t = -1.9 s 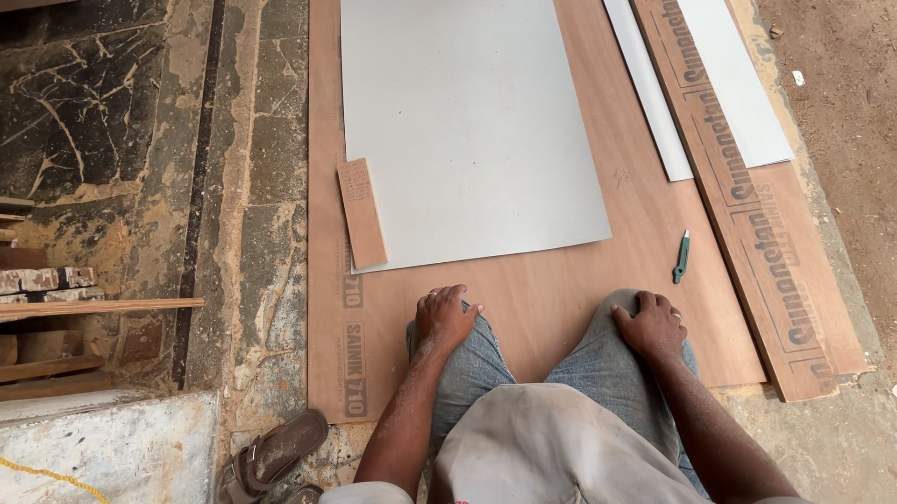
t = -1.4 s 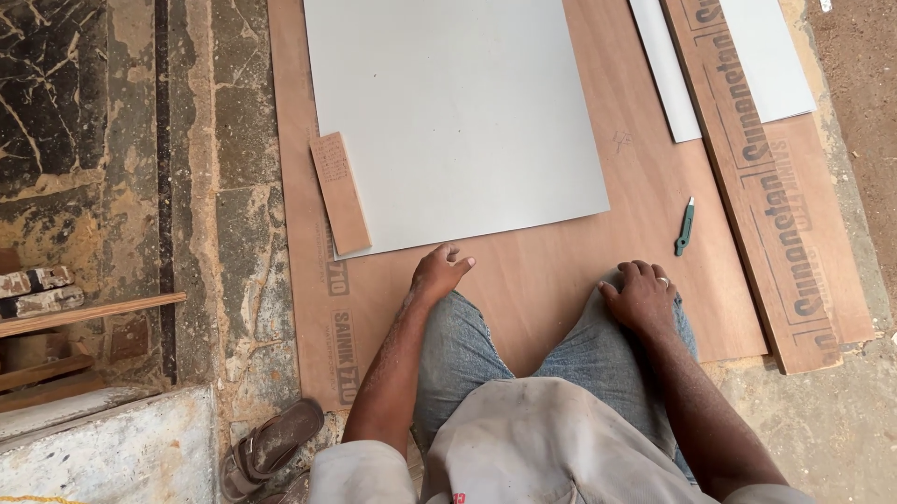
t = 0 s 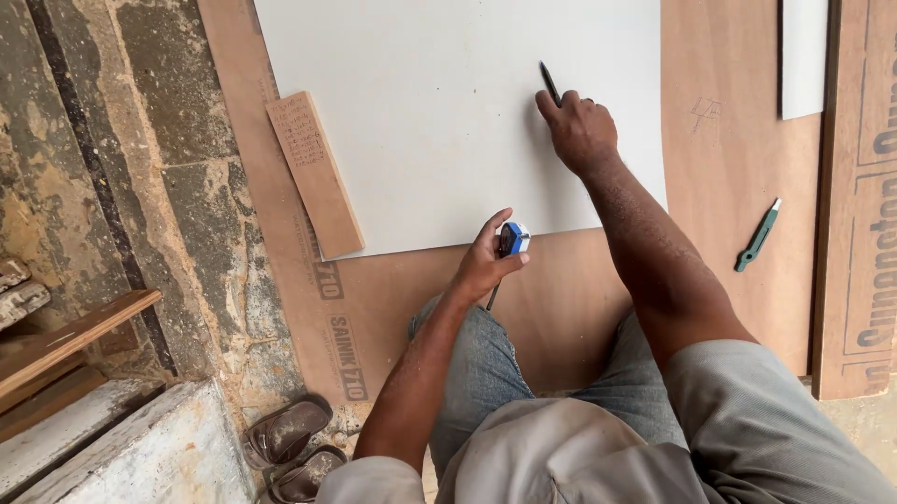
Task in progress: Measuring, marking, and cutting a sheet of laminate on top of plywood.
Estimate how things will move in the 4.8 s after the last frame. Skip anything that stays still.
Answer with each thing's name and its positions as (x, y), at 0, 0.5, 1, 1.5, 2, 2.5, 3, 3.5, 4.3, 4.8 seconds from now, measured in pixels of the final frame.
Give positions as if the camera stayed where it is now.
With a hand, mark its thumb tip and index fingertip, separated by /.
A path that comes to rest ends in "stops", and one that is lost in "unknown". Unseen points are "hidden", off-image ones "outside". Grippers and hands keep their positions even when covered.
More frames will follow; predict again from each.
blue and white tape measure: (512, 239) (537, 259) (414, 259) (417, 232) (419, 234) (416, 234) (417, 234) (417, 234) (418, 237) (401, 228)
black pen: (551, 85) (582, 258) (711, 215) (638, 238) (543, 235) (516, 238) (513, 238) (516, 236) (552, 286) (560, 266)
left hand: (527, 257)/(507, 217) (547, 268)/(521, 250) (435, 255)/(432, 250) (429, 230)/(426, 227) (434, 232)/(429, 229) (433, 233)/(429, 231) (433, 233)/(429, 230) (432, 234)/(429, 230) (437, 239)/(433, 232) (417, 227)/(413, 227)
right hand: (560, 123)/(550, 99) (569, 251)/(569, 246) (675, 214)/(700, 201) (628, 230)/(624, 222) (519, 233)/(515, 225) (494, 235)/(491, 230) (493, 236)/(488, 230) (494, 236)/(491, 231) (526, 285)/(523, 278) (541, 271)/(553, 246)

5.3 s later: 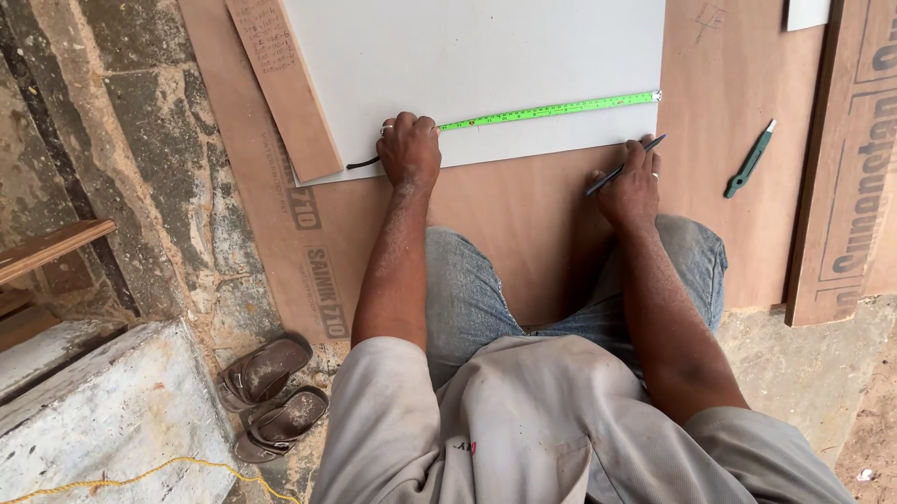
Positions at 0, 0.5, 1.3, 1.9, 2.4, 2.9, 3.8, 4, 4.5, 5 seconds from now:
blue and white tape measure: (418, 133) (432, 135) outside hidden hidden hidden hidden hidden hidden hidden
black pen: (625, 165) (634, 164) outside outside outside outside outside outside outside outside
left hand: (435, 132)/(429, 129) (456, 134)/(449, 131) (446, 82)/(349, 75) (430, 34)/(334, 41) outside outside outside outside outside outside
right hand: (595, 177)/(631, 142) (600, 175)/(636, 141) outside outside outside outside outside outside outside outside

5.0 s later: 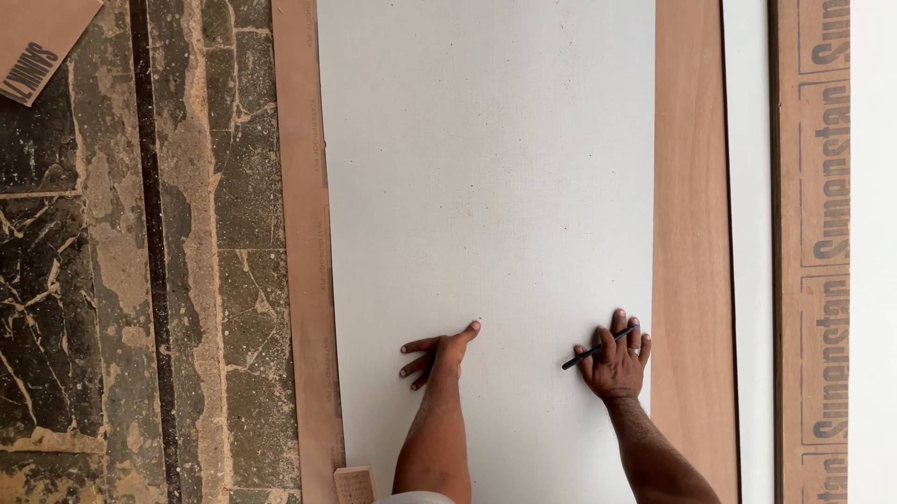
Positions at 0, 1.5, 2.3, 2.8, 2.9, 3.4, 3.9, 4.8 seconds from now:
black pen: (598, 347) (592, 343) (593, 347) (592, 350) (591, 351) (590, 349) (590, 348) outside
left hand: (478, 322)/(401, 352) (471, 318)/(394, 352) (472, 321)/(395, 353) (472, 325)/(394, 354) (471, 325)/(394, 354) (471, 323)/(394, 352) (472, 322)/(394, 351) outside
right hand: (578, 346)/(602, 326) (573, 343)/(597, 324) (572, 346)/(596, 327) (571, 349)/(595, 330) (571, 349)/(595, 330) (570, 348)/(594, 330) (571, 347)/(595, 328) outside/(542, 493)

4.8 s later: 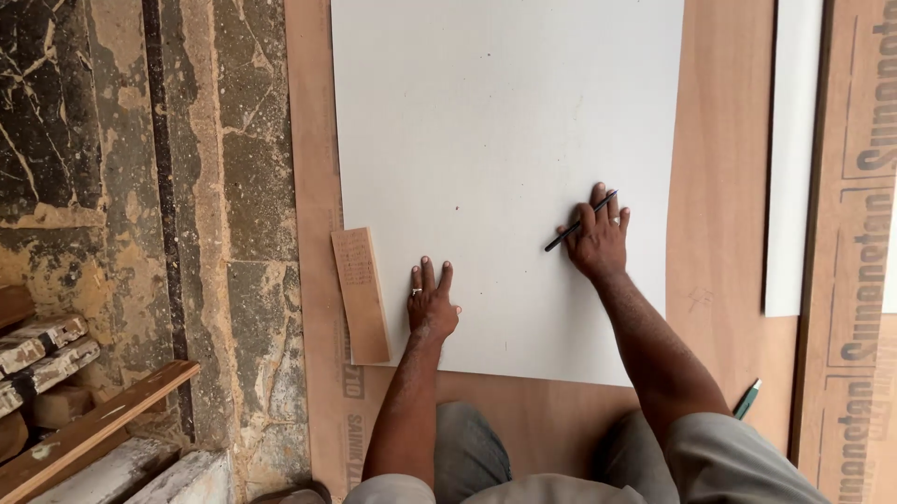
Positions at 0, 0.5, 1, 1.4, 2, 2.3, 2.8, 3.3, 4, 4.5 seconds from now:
large white laminate sheet: (505, 182) (505, 182) (496, 153) (465, 146) (471, 124) (455, 122) (473, 108) (525, 115) (509, 132) (472, 146)
black pen: (580, 221) (676, 399) (664, 366) (586, 419) outside outside outside (649, 453) (674, 377) (823, 469)
long printed plywood strip: (846, 238) (846, 238) (846, 238) (846, 238) (846, 238) (846, 238) (846, 238) (846, 238) (846, 238) (816, 244)
left hand: (463, 306)/(449, 263) (429, 369)/(408, 350) (437, 379)/(416, 359) (434, 376)/(406, 352) (416, 334)/(405, 306) (416, 332)/(409, 310) (426, 338)/(423, 317) (434, 359)/(410, 324) (449, 329)/(424, 304) (418, 372)/(397, 352)
right hand: (565, 227)/(583, 210) (654, 355)/(661, 358) (640, 332)/(646, 325) (564, 366)/(578, 362) (521, 447)/(543, 438) outside outside (635, 398)/(646, 393) (662, 351)/(680, 347) (751, 425)/(829, 435)

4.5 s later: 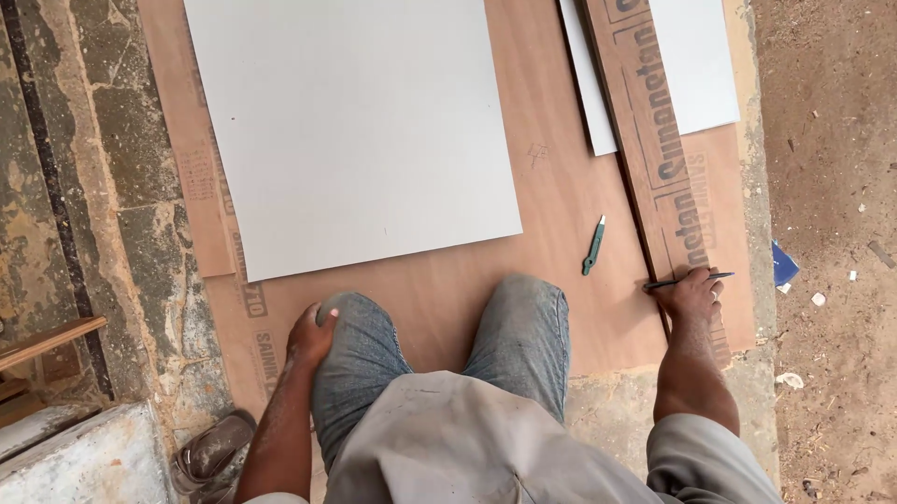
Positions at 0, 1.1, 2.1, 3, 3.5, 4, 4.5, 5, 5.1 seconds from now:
black pen: (688, 280) (532, 317) (535, 190) stops
long printed plywood strip: (655, 154) (391, 274) (329, 302) (333, 259) (334, 248) (332, 258) (339, 305) (344, 290) (346, 274)
green laminate cutter: (593, 245) (593, 245) (571, 258) (487, 320) (488, 318) (491, 323) (497, 318) stops
left hand: (334, 312)/(317, 306) (386, 344)/(376, 347) (389, 360)/(331, 349) (390, 354)/(339, 336) (388, 356)/(337, 339) (391, 363)/(341, 346) (394, 364)/(343, 348) (382, 330)/(346, 329) (374, 304)/(345, 290)
right hand: (642, 288)/(700, 271) (486, 339)/(491, 325) (557, 259)/(582, 251) (490, 322)/(491, 311) (489, 325)/(492, 318) (491, 330)/(495, 322) (493, 325)/(494, 315) (493, 320)/(495, 310) (494, 317)/(495, 308)

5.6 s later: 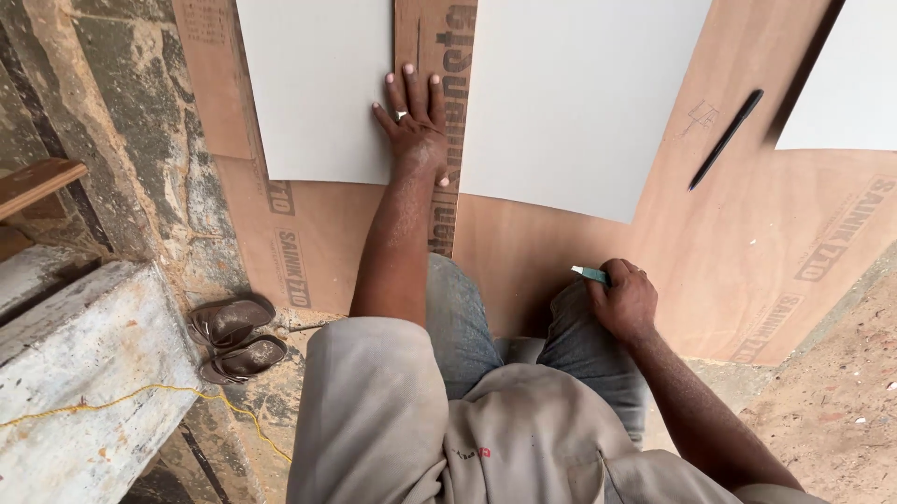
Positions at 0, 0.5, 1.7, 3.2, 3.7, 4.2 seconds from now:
long printed plywood strip: (430, 112) outside stops
green laminate cutter: (594, 274) outside outside outside hidden hidden
left hand: (449, 179)/(431, 73) (462, 169)/(450, 84) outside outside outside outside
right hand: (590, 268)/(605, 270) outside outside outside unknown

